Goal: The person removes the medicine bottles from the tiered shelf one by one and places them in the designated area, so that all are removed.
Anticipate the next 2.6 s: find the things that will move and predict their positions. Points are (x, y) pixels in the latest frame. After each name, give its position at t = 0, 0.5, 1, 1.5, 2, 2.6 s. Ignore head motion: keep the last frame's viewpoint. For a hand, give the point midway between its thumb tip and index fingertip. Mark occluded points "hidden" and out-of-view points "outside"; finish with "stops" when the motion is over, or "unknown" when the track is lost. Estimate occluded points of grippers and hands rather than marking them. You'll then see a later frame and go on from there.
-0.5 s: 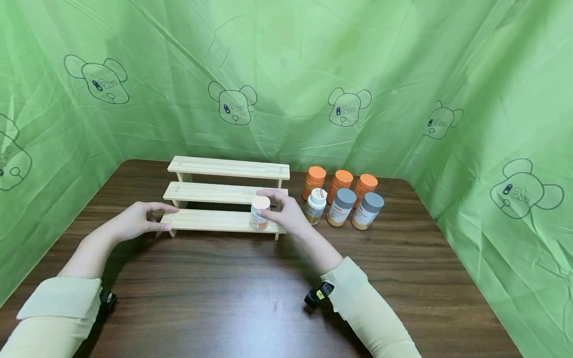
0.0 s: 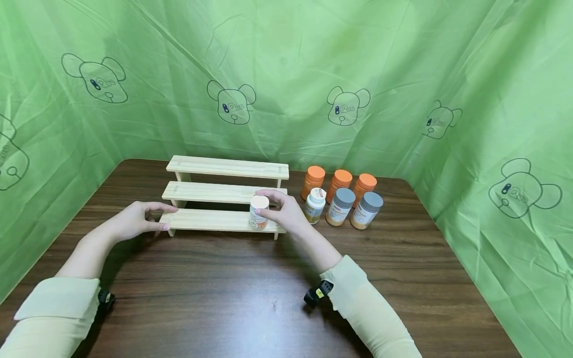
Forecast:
small white medicine bottle with orange-accented label: (259, 212) (267, 210) (284, 210) (304, 217) (312, 228) (313, 236)
right hand: (253, 202) (262, 199) (280, 201) (301, 208) (310, 220) (313, 229)

